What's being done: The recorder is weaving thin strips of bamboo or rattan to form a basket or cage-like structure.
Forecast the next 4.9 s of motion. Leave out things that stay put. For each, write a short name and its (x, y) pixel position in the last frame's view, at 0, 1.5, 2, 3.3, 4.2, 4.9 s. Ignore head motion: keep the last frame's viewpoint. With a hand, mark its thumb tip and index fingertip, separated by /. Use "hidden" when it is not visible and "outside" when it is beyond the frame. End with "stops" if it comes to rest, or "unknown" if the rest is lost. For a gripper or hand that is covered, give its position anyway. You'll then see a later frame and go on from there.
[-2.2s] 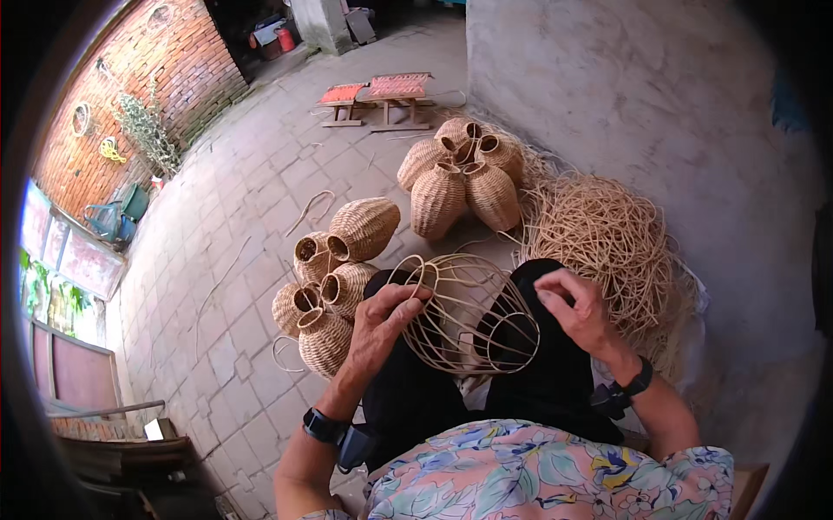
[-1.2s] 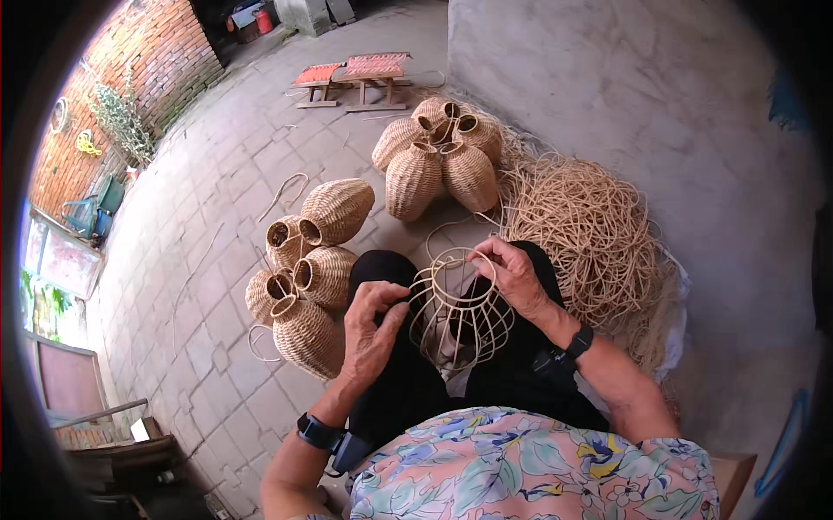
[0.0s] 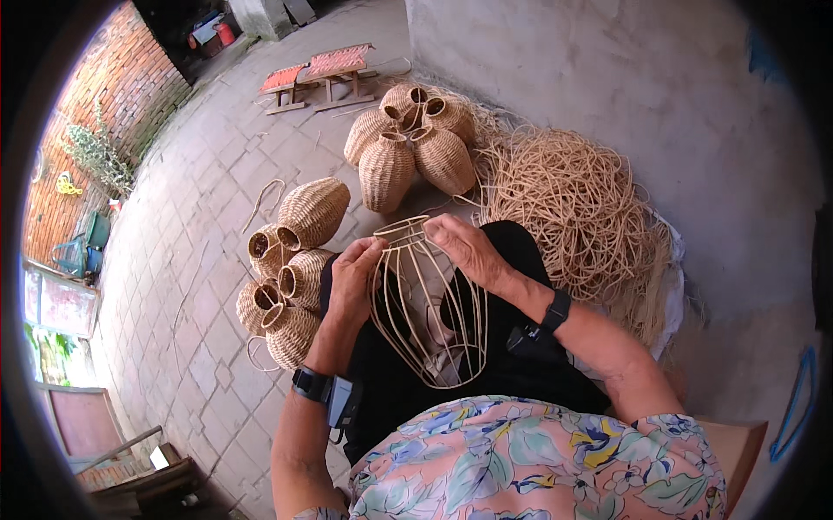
vase-shaped wire basket frame: (428, 303) (420, 300) (433, 293) stops
long tan weaving strand: hidden hidden (695, 152) (363, 189) (478, 297) (466, 209)
left hand: (378, 237)/(385, 238) (372, 249)/(366, 255) (410, 254)/(401, 256) (154, 226)/(159, 227) (447, 308)/(442, 300) (337, 247)/(339, 240)
right hand: (431, 232)/(427, 231) (566, 209)/(565, 209) (721, 141)/(709, 135) (663, 205)/(662, 199) (505, 293)/(510, 257) (620, 191)/(611, 180)

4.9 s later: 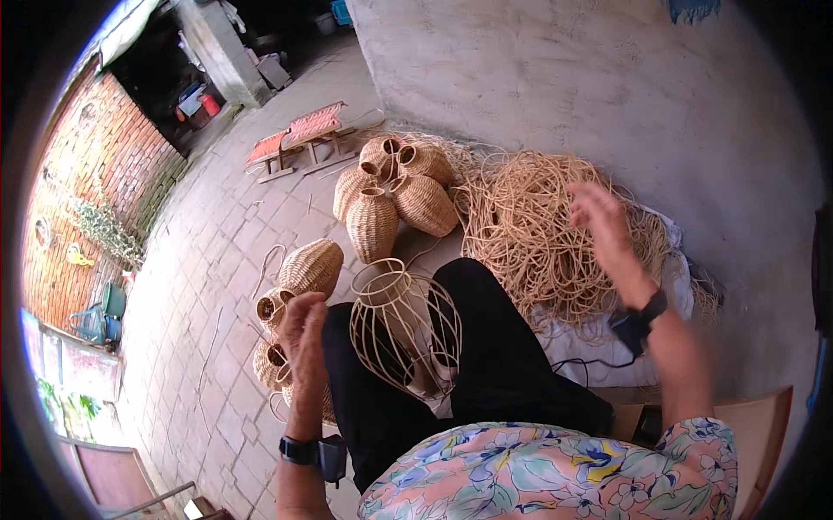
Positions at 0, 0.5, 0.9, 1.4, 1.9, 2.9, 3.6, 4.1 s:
vase-shaped wire basket frame: (405, 328) (405, 328) (405, 328) (405, 328) (405, 328) (405, 328) (367, 392) (368, 380)
long tan weaving strand: (423, 253) (435, 324) (382, 264) (414, 288) (365, 397) (400, 317) (374, 375) (387, 352)
left hand: (319, 304)/(320, 298) (402, 363)/(402, 352) (255, 309)/(264, 322) (261, 323)/(269, 318) (468, 422)/(476, 410) (363, 323)/(354, 327) (350, 374)/(346, 373) (296, 372)/(296, 364)
right hand: (577, 199)/(567, 190) (486, 297)/(474, 292) (632, 182)/(630, 182) (637, 221)/(637, 208) (379, 370)/(370, 381) (409, 320)/(410, 331) (391, 375)/(403, 383) (392, 358)/(404, 353)

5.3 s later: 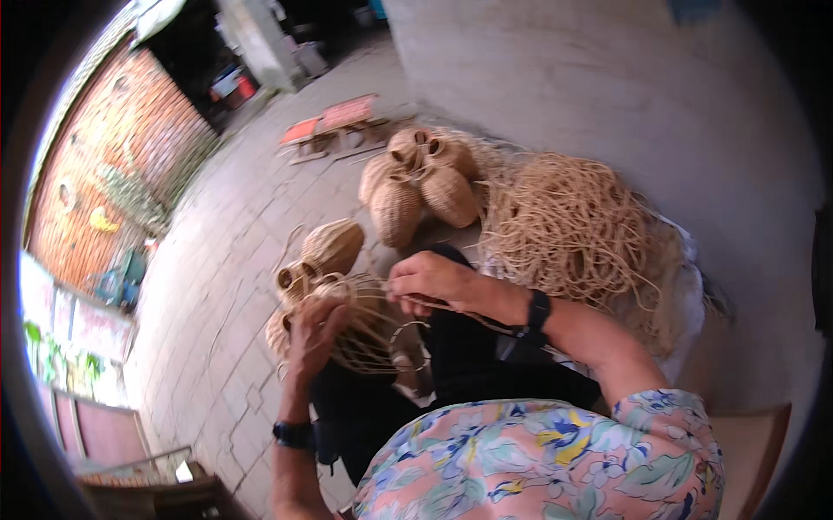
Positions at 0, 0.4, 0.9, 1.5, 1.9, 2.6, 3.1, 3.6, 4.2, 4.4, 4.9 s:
long tan weaving strand: (423, 303) (382, 323) (371, 319) (371, 319) (371, 317) (401, 335) (409, 335) (412, 335) (390, 335) (385, 337) (393, 335)
left hand: (344, 312)/(344, 307) (332, 323)/(339, 297) (341, 315)/(345, 299) (356, 310)/(355, 297) (360, 310)/(360, 299) (366, 309)/(360, 294) (364, 296)/(355, 289) (361, 297)/(357, 292) (356, 295)/(365, 293) stops
right hand: (387, 287)/(393, 300) (393, 327)/(406, 338) (376, 321)/(390, 326) (373, 324)/(384, 324) (374, 321)/(381, 314) (354, 282)/(357, 278) (357, 257)/(362, 252) (376, 271)/(380, 267) (374, 301)/(377, 296) (374, 299)/(375, 294) (379, 309)/(381, 296)

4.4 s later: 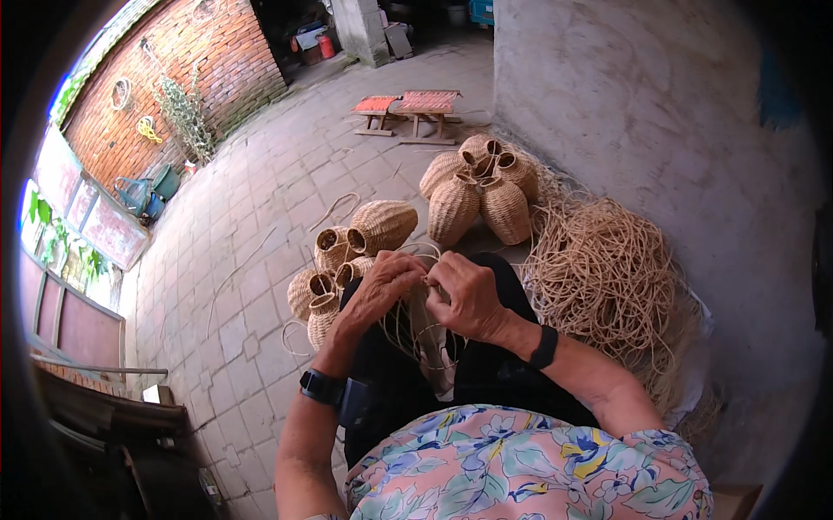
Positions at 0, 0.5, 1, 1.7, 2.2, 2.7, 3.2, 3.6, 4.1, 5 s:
long tan weaving strand: (435, 325) (442, 325) (441, 326) (435, 302) (443, 326) (438, 311) (449, 265) (437, 271) stops
left hand: (418, 278)/(423, 277) (415, 278)/(420, 275) (418, 274)/(419, 273) (426, 291)/(421, 278) (424, 293)/(421, 278) (424, 295)/(419, 283) (427, 298)/(418, 284) (426, 292)/(415, 272) (427, 295)/(421, 275) (421, 281)/(420, 279)
right hand: (435, 285)/(440, 281) (437, 296)/(444, 284) (435, 291)/(441, 286) (436, 306)/(444, 297) (445, 344)/(456, 336) (447, 326)/(460, 322) (452, 269)/(460, 261) (440, 274)/(446, 271) (439, 275)/(432, 265) (433, 270)/(435, 266)

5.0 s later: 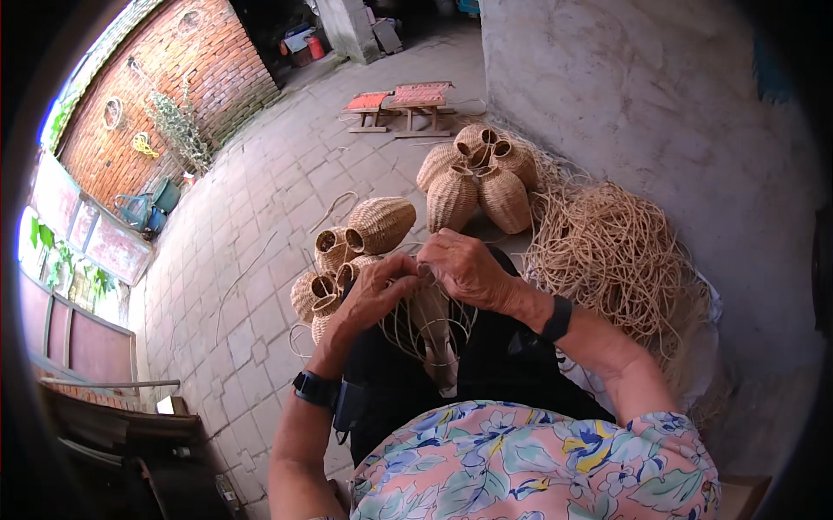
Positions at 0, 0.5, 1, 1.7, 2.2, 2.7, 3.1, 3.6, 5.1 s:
long tan weaving strand: (424, 270) (500, 286) (497, 286) (497, 285) (485, 276) (419, 260) (416, 253) (418, 249) (442, 278)
left hand: (415, 280)/(414, 277) (417, 271)/(414, 273) (417, 271)/(413, 272) (419, 268)/(417, 270) (415, 261)/(414, 265) (414, 263)/(416, 267) (410, 271)/(411, 268) (412, 269)/(411, 270) (407, 290)/(419, 287)
right hand: (425, 268)/(427, 264) (429, 309)/(436, 289) (434, 299)/(442, 294) (437, 301)/(443, 303) (430, 298)/(436, 296) (419, 258)/(421, 249) (412, 243)/(419, 242) (415, 245)/(421, 245) (441, 274)/(452, 285)

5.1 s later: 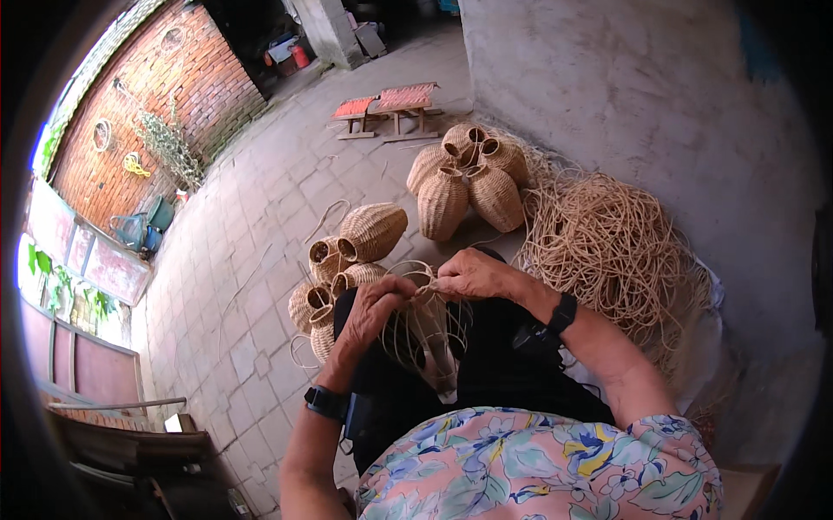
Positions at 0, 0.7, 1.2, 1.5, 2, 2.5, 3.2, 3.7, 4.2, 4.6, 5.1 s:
long tan weaving strand: (433, 285) (493, 288) (447, 270) (494, 290) (477, 284) (423, 272) (418, 286) (485, 280) stops
left hand: (398, 300)/(410, 296) (407, 300)/(414, 295) (401, 303)/(411, 295) (401, 304)/(413, 294) (407, 301)/(412, 293) stops
right hand: (432, 281)/(445, 291) (636, 256)/(641, 263) (448, 273)/(444, 259) (597, 222)/(598, 234) (478, 259)/(477, 240) (425, 273)/(426, 267) (426, 304)/(426, 301) (445, 311)/(444, 306) (433, 319)/(442, 302) (434, 311)/(442, 305) (432, 311)/(431, 301)

